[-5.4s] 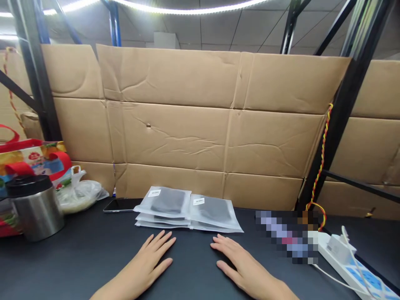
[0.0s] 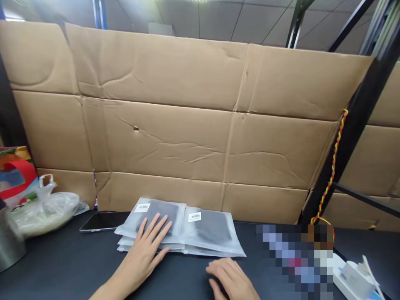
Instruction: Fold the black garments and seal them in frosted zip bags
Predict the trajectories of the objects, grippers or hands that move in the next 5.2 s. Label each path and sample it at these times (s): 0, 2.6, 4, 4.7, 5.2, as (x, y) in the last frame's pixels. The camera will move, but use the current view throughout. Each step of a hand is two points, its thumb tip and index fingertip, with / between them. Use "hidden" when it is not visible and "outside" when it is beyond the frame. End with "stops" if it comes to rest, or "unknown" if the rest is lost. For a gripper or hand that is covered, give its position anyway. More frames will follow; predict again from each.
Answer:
frosted zip bag with barcode label: (209, 230) outside outside outside outside
left hand: (168, 244)/(175, 222) outside outside outside/(96, 278) outside
right hand: (213, 269)/(204, 266) outside outside outside outside

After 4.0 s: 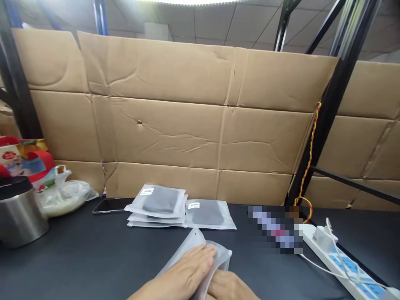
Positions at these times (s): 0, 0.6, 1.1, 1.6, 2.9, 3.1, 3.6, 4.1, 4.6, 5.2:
frosted zip bag with barcode label: (197, 258) (75, 280) (60, 277) stops
black garment: hidden (186, 298) (203, 287) (187, 279) (181, 281) (186, 286) (174, 286) (171, 272) (177, 273) (178, 279)
left hand: (209, 265)/(218, 252) (95, 263)/(112, 242) (174, 299)/(175, 293) (161, 266)/(163, 259) unknown
right hand: outside outside/(196, 290) (226, 262)/(220, 260) (221, 283)/(217, 253) (236, 252)/(235, 253) (259, 286)/(255, 289) (205, 271)/(198, 261) (200, 237)/(192, 230) (214, 289)/(205, 253) (219, 220)/(205, 211)

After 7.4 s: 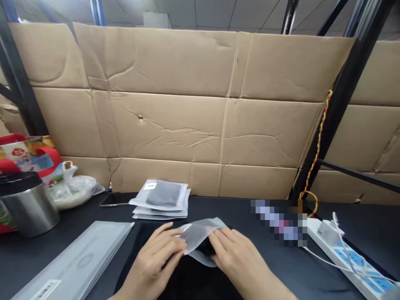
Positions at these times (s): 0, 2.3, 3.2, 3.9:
frosted zip bag with barcode label: (200, 237) (63, 259) stops
black garment: (205, 247) hidden (185, 253) (188, 257)
left hand: (179, 250)/(187, 253) (182, 274)/(172, 282) (160, 223)/(155, 223) (143, 239)/(146, 239)

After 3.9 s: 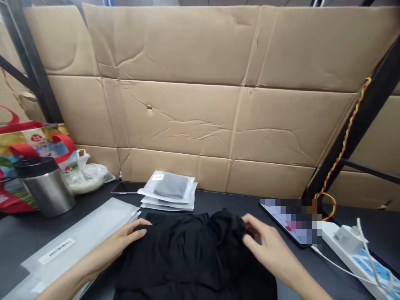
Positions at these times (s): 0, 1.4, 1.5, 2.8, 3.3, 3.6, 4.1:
frosted zip bag with barcode label: (169, 186) (169, 186) (169, 186) (169, 186) (169, 186) (166, 186) (180, 206)
black garment: (194, 248) (186, 271) (186, 271) (202, 253) (189, 248) (184, 247) (184, 247)
left hand: (150, 228)/(153, 228) (126, 273)/(141, 246) (126, 273)/(141, 246) (176, 259)/(184, 228) (166, 237)/(174, 217) (158, 232)/(164, 214) (158, 222)/(156, 202)
right hand: (243, 236)/(236, 235) (238, 254)/(233, 247) (232, 249)/(225, 238) (240, 219)/(239, 216) (198, 218)/(201, 195) (171, 200)/(168, 183) (213, 211)/(195, 199)

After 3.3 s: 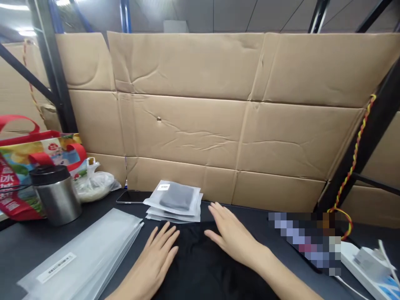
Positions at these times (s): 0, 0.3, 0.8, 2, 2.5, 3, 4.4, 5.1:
frosted zip bag with barcode label: (175, 197) (173, 196) (190, 220) (206, 246) (203, 250) (207, 257) (90, 250) (90, 250)
black garment: hidden hidden hidden hidden (206, 254) (201, 266) (213, 276) (225, 264)
left hand: (173, 252)/(182, 230) (164, 246)/(171, 227) (167, 236)/(165, 214) (172, 256)/(182, 250) (182, 268)/(189, 247) (175, 263)/(201, 244) (148, 256)/(158, 237) (207, 245)/(201, 238)
right hand: (207, 232)/(209, 207) (178, 212)/(176, 194) (224, 226)/(205, 212) (240, 235)/(235, 237) (229, 257)/(224, 264) (215, 267)/(204, 256) outside/(204, 269) (249, 242)/(251, 231)

